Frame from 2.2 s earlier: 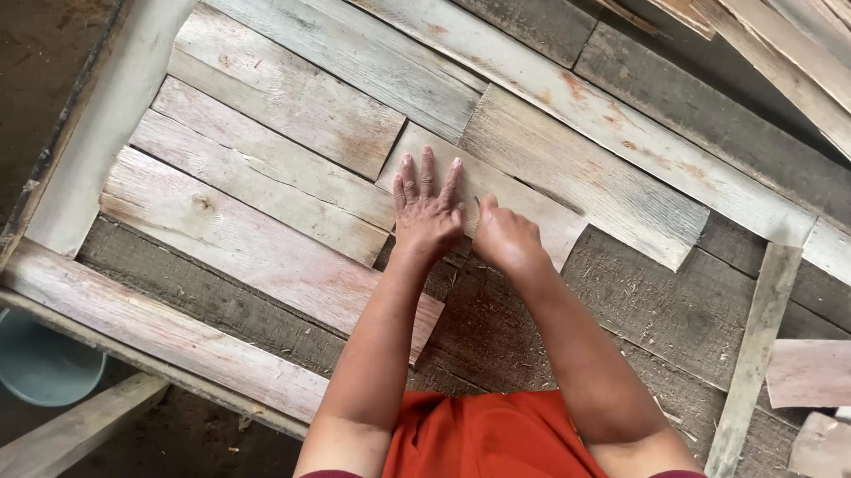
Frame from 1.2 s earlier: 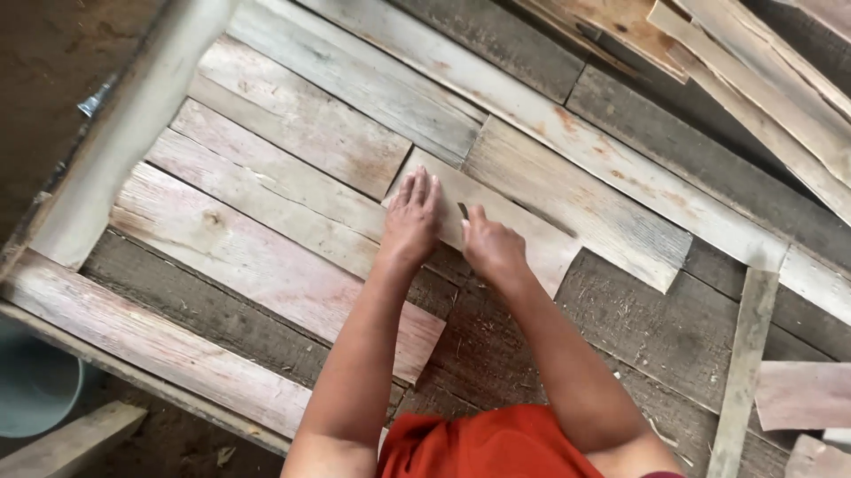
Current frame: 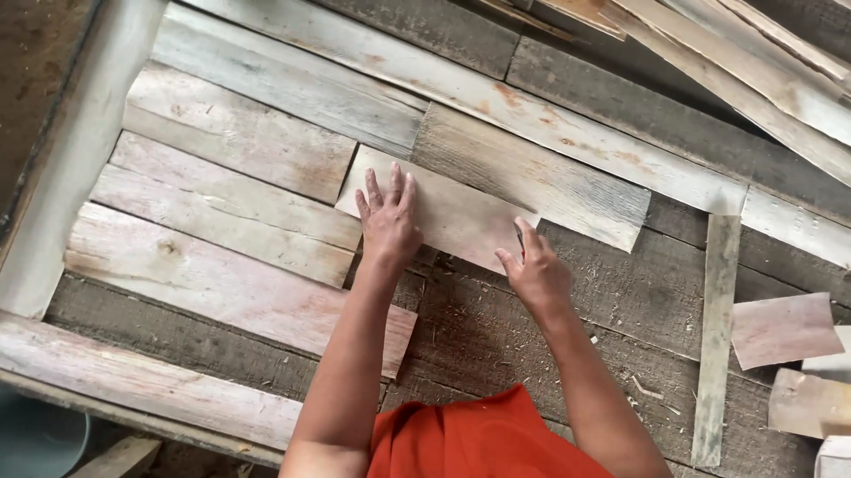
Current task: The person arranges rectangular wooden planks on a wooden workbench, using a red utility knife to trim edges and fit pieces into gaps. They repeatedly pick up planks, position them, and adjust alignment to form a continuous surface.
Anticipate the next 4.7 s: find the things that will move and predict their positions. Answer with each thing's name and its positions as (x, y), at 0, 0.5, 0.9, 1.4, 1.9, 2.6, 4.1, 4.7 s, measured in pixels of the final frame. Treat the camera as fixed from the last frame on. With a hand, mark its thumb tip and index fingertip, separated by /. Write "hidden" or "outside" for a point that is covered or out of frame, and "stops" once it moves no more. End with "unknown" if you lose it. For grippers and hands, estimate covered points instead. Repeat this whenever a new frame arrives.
short pale rectangular wood veneer piece: (437, 211) (438, 210) (438, 210) (438, 210) (441, 215) (464, 240) (467, 222) (468, 222)
red utility knife: (533, 263) (534, 252) (489, 229) (485, 230) (488, 248) (517, 278) (534, 290) (487, 321)
left hand: (406, 232)/(409, 178) (455, 217)/(445, 183) (463, 236)/(440, 180) (460, 236)/(440, 180) (462, 242)/(445, 184) (493, 268)/(481, 219) (479, 245)/(459, 198) (409, 313)/(391, 269)
right hand: (498, 251)/(521, 220) (495, 243)/(519, 208) (466, 220)/(475, 218) (463, 223)/(474, 220) (469, 244)/(477, 243) (493, 270)/(501, 273) (505, 278)/(501, 255) (466, 335)/(471, 297)

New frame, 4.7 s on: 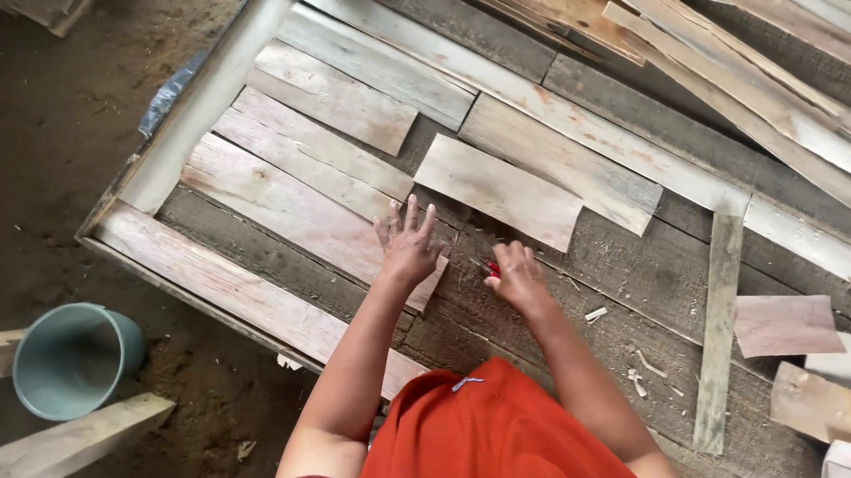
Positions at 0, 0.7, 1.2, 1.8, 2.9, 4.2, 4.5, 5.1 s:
red utility knife: (507, 276) (453, 146) (458, 128) (448, 133) (473, 122) (475, 136) (470, 132) (429, 139)
left hand: (443, 248)/(433, 210) (389, 126)/(383, 95) (406, 96)/(403, 60) (405, 99)/(400, 61) (402, 60)/(386, 37) (396, 60)/(375, 35) (396, 59)/(374, 36) (349, 74)/(321, 55)
right hand: (487, 287)/(495, 254) (432, 131)/(449, 132) (435, 110)/(440, 110) (421, 118)/(424, 116) (455, 104)/(461, 103) (459, 118)/(463, 119) (448, 113)/(454, 107) (401, 122)/(409, 120)

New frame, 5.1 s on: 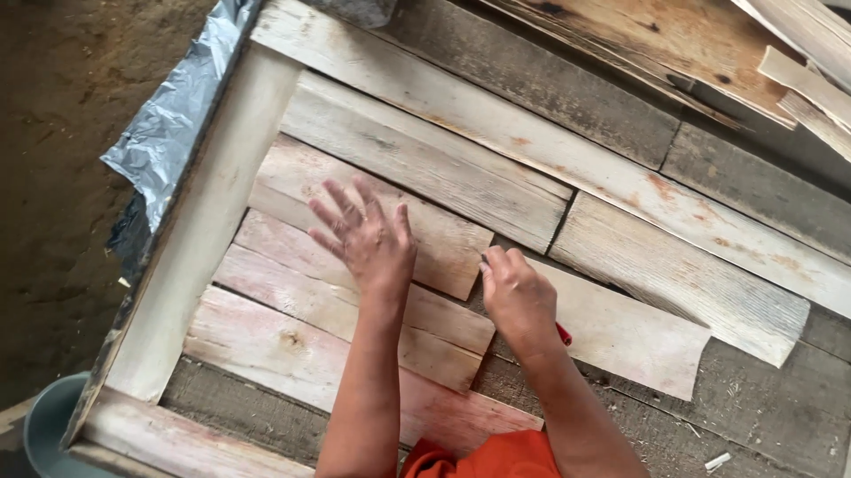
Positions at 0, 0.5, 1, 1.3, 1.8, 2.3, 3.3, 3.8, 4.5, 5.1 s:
red utility knife: (524, 297) (510, 303) (511, 301) (511, 296) (514, 304) (499, 385) (497, 380) (501, 415) (542, 434) (542, 439)
left hand: (401, 205)/(357, 177) (392, 227)/(348, 200) (400, 230)/(351, 204) (402, 228)/(352, 203) (401, 228)/(351, 201) (365, 305)/(336, 275) (374, 307)/(341, 277) (376, 309)/(343, 278) (369, 312)/(333, 284) (369, 312)/(334, 284)
right hand: (481, 270)/(488, 259) (472, 276)/(471, 252) (475, 276)/(472, 249) (476, 274)/(472, 248) (474, 279)/(471, 248) (453, 365)/(458, 353) (455, 359)/(459, 345) (449, 405)/(454, 394) (497, 419)/(500, 407) (495, 425)/(495, 412)

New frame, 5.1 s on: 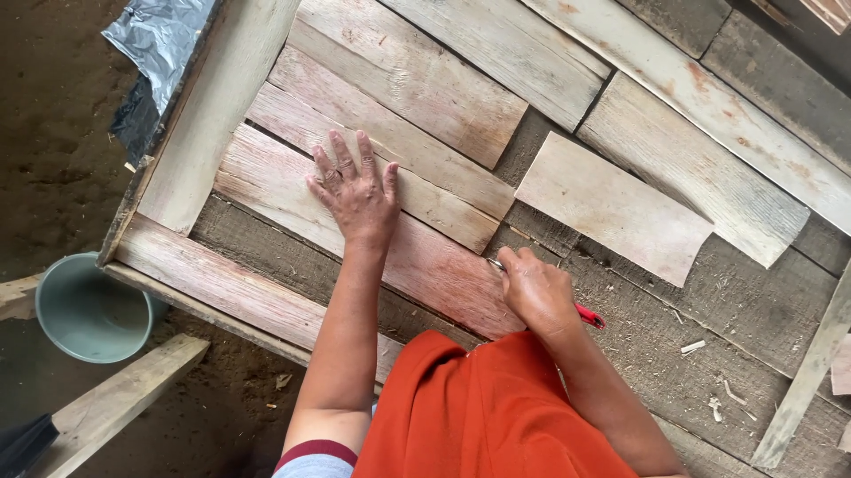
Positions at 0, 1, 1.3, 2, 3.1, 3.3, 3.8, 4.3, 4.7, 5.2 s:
red utility knife: (545, 292) (522, 251) (516, 247) (467, 184) (559, 202) (601, 223) (609, 234) (621, 238) (611, 228) (601, 213)
left hand: (395, 165)/(363, 133) (382, 143)/(347, 116) (395, 117)/(368, 83) (395, 117)/(362, 82) (491, 147)/(483, 102) (518, 167)/(520, 118) (518, 177)/(519, 122) (513, 166)/(519, 121) (523, 181)/(519, 120) (516, 196)/(517, 118)
right hand: (503, 278)/(504, 269) (472, 228)/(489, 206) (463, 237)/(480, 197) (416, 172)/(433, 143) (538, 183)/(545, 177) (566, 210)/(585, 188) (570, 213)/(594, 181) (602, 209)/(606, 197) (594, 200)/(591, 191) (577, 190)/(575, 177)

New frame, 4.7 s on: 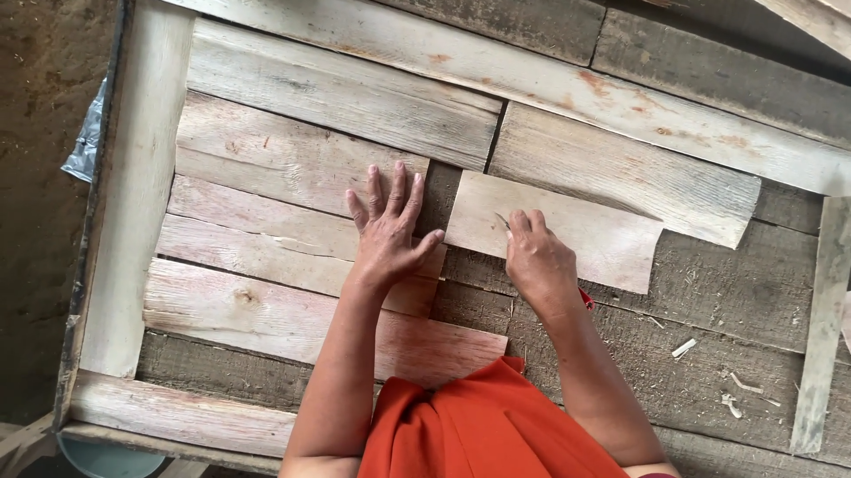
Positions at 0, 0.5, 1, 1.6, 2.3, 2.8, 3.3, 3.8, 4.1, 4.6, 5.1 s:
short pale rectangular wood veneer piece: (553, 231) (553, 231) (553, 231) (525, 222) stops
red utility knife: (544, 260) (528, 248) (538, 249) (512, 236) (508, 236) (530, 242) (540, 249) stops
left hand: (442, 236)/(421, 177) (441, 251)/(417, 176) (439, 239)/(417, 174) (406, 242)/(415, 176) (404, 235)/(423, 182) (424, 237)/(429, 188) (424, 236)/(429, 188) (424, 233)/(434, 192) (424, 233)/(435, 192) (419, 236)/(432, 191) (405, 232)/(424, 185)
right hand: (518, 237)/(515, 226) (498, 231)/(494, 218) (487, 266)/(499, 199) (466, 253)/(466, 193) (464, 251)/(464, 191) (483, 264)/(497, 194) stops

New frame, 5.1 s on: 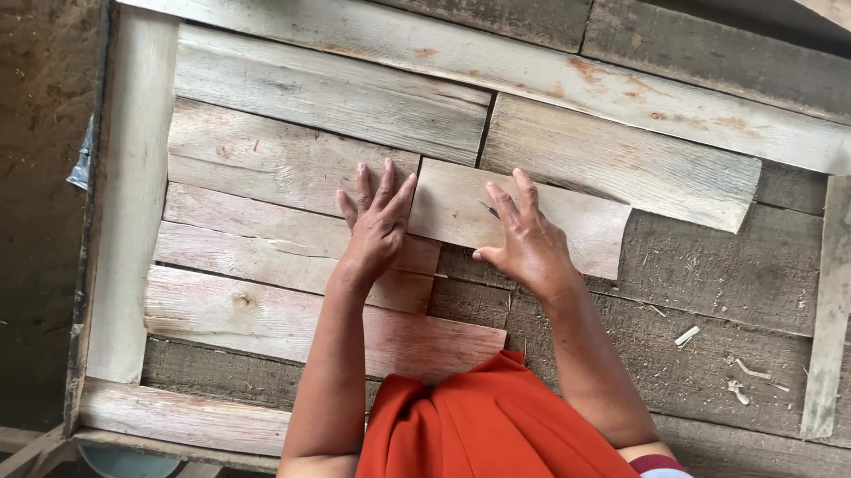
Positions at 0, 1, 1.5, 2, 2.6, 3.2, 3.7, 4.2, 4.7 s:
red utility knife: (531, 240) (602, 204) (585, 199) (581, 194) (593, 211) (597, 206) (610, 209) (647, 217) (682, 247)
left hand: (400, 228)/(416, 180) (518, 182)/(510, 134) (509, 184)/(511, 132) (509, 185)/(509, 136) (499, 184)/(510, 137) (503, 181)/(509, 136) (511, 181)/(515, 138) stops
right hand: (481, 255)/(495, 185) (562, 186)/(588, 148) (557, 173)/(562, 164) (550, 166)/(552, 154) (569, 185)/(571, 175) (581, 185)/(586, 177) (581, 191)/(601, 167) (640, 199)/(651, 186) (683, 229)/(690, 221)

